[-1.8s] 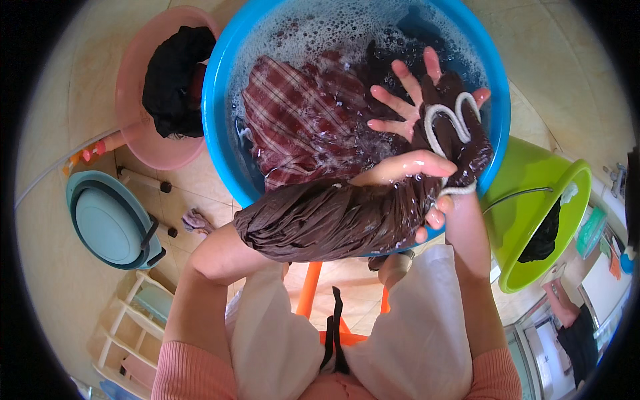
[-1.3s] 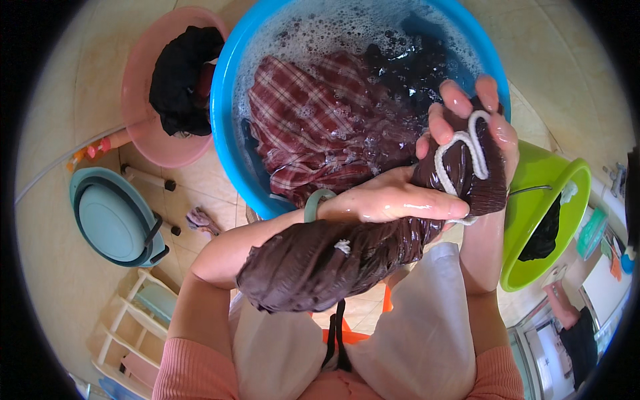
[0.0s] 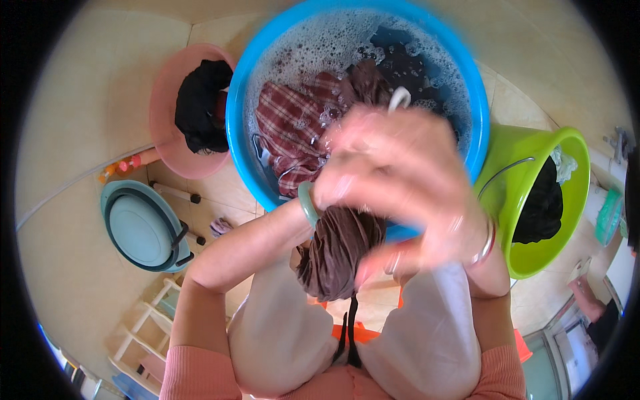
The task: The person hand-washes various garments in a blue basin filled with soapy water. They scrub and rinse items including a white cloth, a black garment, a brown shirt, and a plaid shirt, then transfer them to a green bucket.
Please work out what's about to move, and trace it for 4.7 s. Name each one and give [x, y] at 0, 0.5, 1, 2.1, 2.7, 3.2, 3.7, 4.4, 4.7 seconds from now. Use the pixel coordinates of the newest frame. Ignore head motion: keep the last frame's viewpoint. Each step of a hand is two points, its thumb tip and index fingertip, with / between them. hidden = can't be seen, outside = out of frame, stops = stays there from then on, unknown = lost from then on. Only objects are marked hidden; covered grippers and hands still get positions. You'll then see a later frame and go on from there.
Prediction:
brown garment with white drawstring: [342, 238] [363, 120] [425, 231] [369, 99] [416, 175] [397, 217] [371, 127] [372, 204] [394, 124]
left hand: [399, 155]/[397, 145] [370, 99]/[367, 83] [411, 218]/[430, 188] [372, 96]/[368, 95] [400, 185]/[413, 141] [372, 197]/[397, 185] [392, 129]/[382, 138] [392, 175]/[396, 153] [405, 127]/[390, 108]
right hand: [359, 244]/[341, 175] [442, 116]/[445, 100] [360, 126]/[353, 132] [392, 92]/[383, 90] [345, 94]/[335, 96] [323, 109]/[323, 125] [422, 101]/[393, 27] [368, 106]/[390, 86] [413, 133]/[430, 66]

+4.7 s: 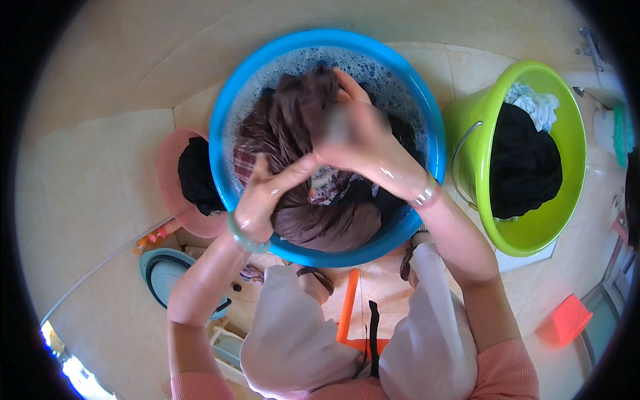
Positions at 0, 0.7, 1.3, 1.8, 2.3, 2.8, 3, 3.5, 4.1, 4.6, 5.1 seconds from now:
brown garment with white drawstring: [305, 160] [344, 121] [554, 158] [550, 150] stops
red plaid shirt: [246, 165] [246, 165] [246, 165] [246, 165] [246, 165] [292, 178] [295, 175] [260, 173] [260, 173] [298, 180] [241, 184]
black garment: [402, 135] [402, 135] [402, 135] [402, 135] [402, 135] [402, 135] [380, 145] [347, 147] [328, 172] [366, 155] [361, 154]
left hand: [313, 159]/[310, 142] [242, 135]/[264, 96] [570, 134]/[560, 115] [526, 190]/[536, 162] [316, 157]/[320, 137] [288, 174]/[293, 144] [296, 172]/[299, 149] [308, 144]/[322, 132] [317, 185]/[308, 152] [283, 193]/[285, 180] [147, 239]/[153, 194]
right hand: [311, 165]/[331, 88] [464, 188]/[432, 90] [565, 204]/[576, 208] [540, 183]/[557, 166] [407, 189]/[403, 161] [340, 154]/[334, 126] [357, 148]/[347, 124] [359, 122]/[360, 114] [345, 168]/[346, 155] [393, 156]/[389, 144] [318, 168]/[301, 90]

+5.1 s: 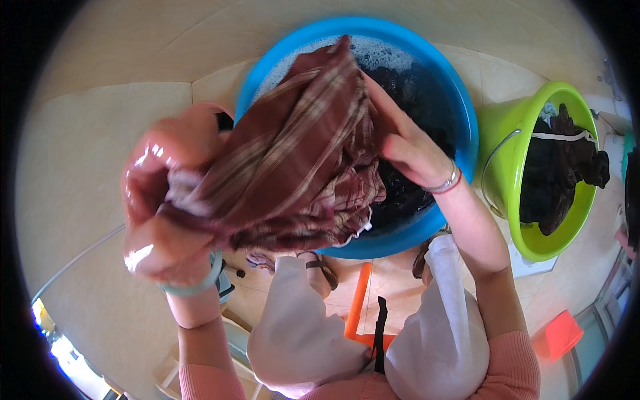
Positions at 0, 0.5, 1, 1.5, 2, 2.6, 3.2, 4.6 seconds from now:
red plaid shirt: [295, 160] [343, 122] [344, 117] [321, 108] [325, 141] [348, 125] [341, 124] [359, 135]
left hand: [177, 213]/[191, 159] [281, 122]/[286, 99] [339, 134]/[328, 97] [267, 135]/[305, 112] [283, 163]/[311, 138] [321, 133]/[330, 118] [299, 126]/[333, 114] [316, 128]/[347, 122]
right hand: [381, 152]/[352, 73] [377, 137]/[393, 88] [369, 127]/[372, 97] [335, 138]/[335, 109] [288, 257]/[274, 245] [377, 87]/[387, 81] [373, 118]/[375, 99] [376, 112]/[385, 78]

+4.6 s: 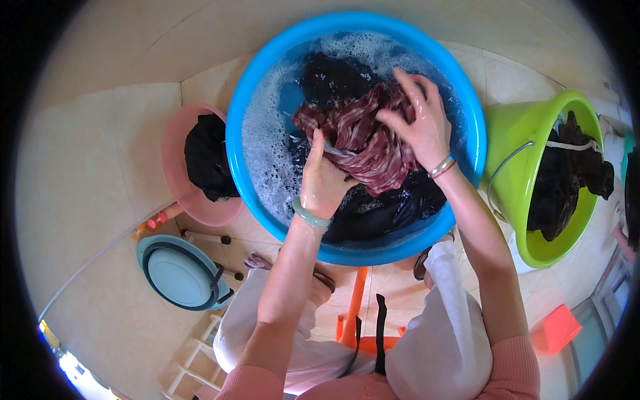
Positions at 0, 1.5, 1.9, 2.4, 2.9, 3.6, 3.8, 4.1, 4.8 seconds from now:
red plaid shirt: [365, 138] [373, 110] [349, 149] [350, 183] [346, 280] [346, 201] [344, 165] [352, 150] [318, 230]
left hand: [319, 131]/[351, 122] [361, 142]/[354, 116] [335, 179]/[405, 153] [321, 195]/[348, 175] [327, 281]/[368, 271] [372, 278]/[368, 259] [368, 245]/[361, 234] [379, 231]/[371, 226] [274, 183]/[310, 174]
right hand: [383, 113]/[394, 77] [409, 111]/[405, 95] [340, 130]/[365, 93] [424, 231]/[416, 217] [383, 258]/[330, 204] [295, 165]/[298, 184] [300, 162]/[316, 186] [321, 169]/[333, 173] [368, 174]/[374, 210]

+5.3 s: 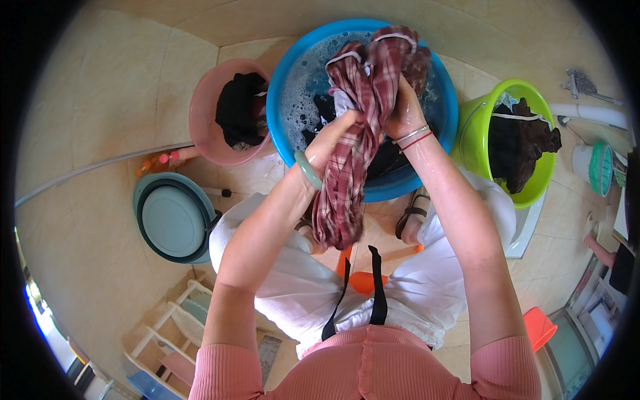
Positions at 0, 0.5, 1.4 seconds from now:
red plaid shirt: [362, 125] [356, 119] [345, 122]
left hand: [352, 110]/[372, 125] [360, 123]/[361, 114] [325, 87]/[366, 104]
right hand: [389, 67]/[367, 62] [356, 88]/[368, 69] [392, 71]/[376, 57]

